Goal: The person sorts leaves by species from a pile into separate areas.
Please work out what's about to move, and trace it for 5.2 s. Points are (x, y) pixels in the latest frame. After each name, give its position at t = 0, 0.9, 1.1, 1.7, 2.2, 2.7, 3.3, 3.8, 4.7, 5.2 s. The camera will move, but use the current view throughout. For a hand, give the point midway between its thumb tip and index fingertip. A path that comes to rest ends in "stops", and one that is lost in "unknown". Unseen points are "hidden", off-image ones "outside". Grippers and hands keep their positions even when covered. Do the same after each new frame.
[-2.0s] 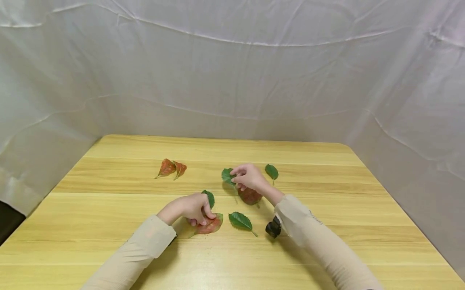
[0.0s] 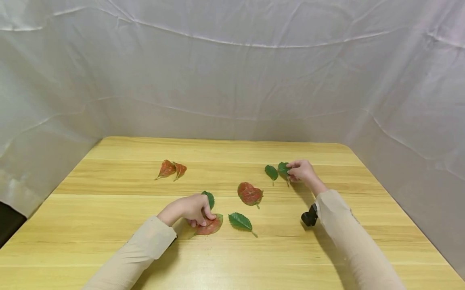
left hand: (212, 222) (212, 222) (212, 222) (212, 222) (212, 222) (212, 223) (212, 223) (212, 222) (213, 220) (215, 211)
right hand: (289, 170) (288, 172) (288, 171) (286, 176) (280, 182) (269, 196) (254, 213) (247, 222) stops

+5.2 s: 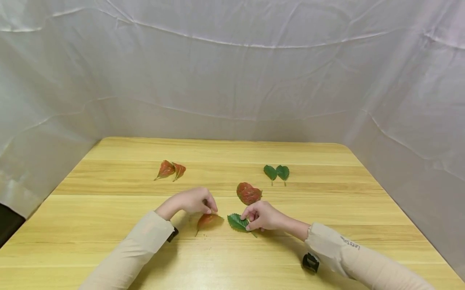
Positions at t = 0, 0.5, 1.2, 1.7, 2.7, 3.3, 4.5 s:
broad red leaf: (249, 194) (249, 194) (249, 194) (250, 195) (252, 194) (251, 188) (230, 175)
left hand: (214, 212) (228, 194) (242, 186) (244, 187) (245, 196) (248, 188) (229, 170)

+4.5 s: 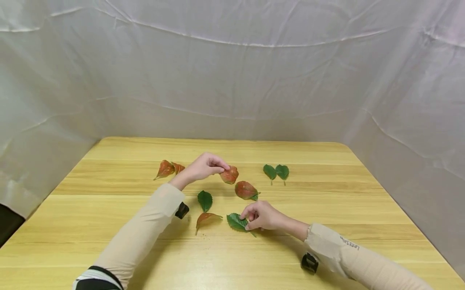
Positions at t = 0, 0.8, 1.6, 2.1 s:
broad red leaf: (230, 175) (210, 169) (197, 164) (192, 166)
left hand: (229, 169) (209, 170) (195, 158) (194, 158)

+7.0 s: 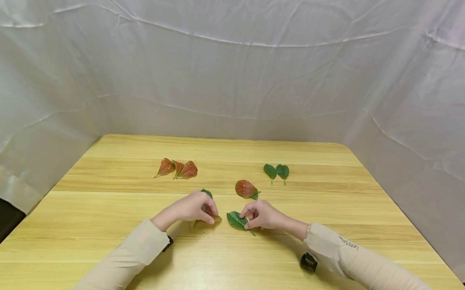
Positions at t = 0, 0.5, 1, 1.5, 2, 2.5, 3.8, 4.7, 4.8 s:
left hand: (217, 220) (213, 223) (210, 223) stops
right hand: (245, 224) (245, 224) (245, 224) (237, 211) (215, 196) (207, 195) (212, 194) (220, 192) (220, 190)

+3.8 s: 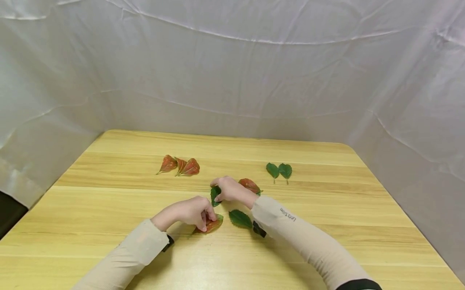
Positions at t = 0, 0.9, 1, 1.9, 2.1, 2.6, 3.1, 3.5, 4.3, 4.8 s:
oval dark green leaf: (215, 195) (214, 192) (216, 191) (242, 179) (251, 175) (276, 166) (295, 163) (299, 163) (301, 170) (301, 171)
right hand: (214, 193) (222, 190) (222, 188) (247, 175) (257, 168) (283, 161) (301, 160) (305, 157) (306, 164) (303, 163)

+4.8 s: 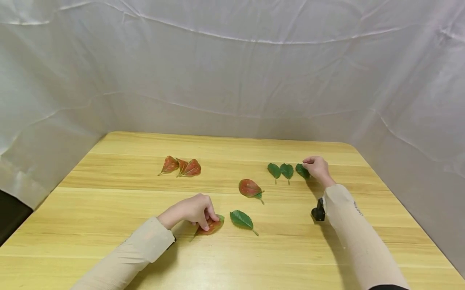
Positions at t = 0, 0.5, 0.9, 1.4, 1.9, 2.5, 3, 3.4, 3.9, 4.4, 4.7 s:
right hand: (305, 163) (303, 161) (295, 161) (286, 166) (279, 176) (269, 186) (258, 197) (252, 206) (246, 216) (246, 220) (246, 221)

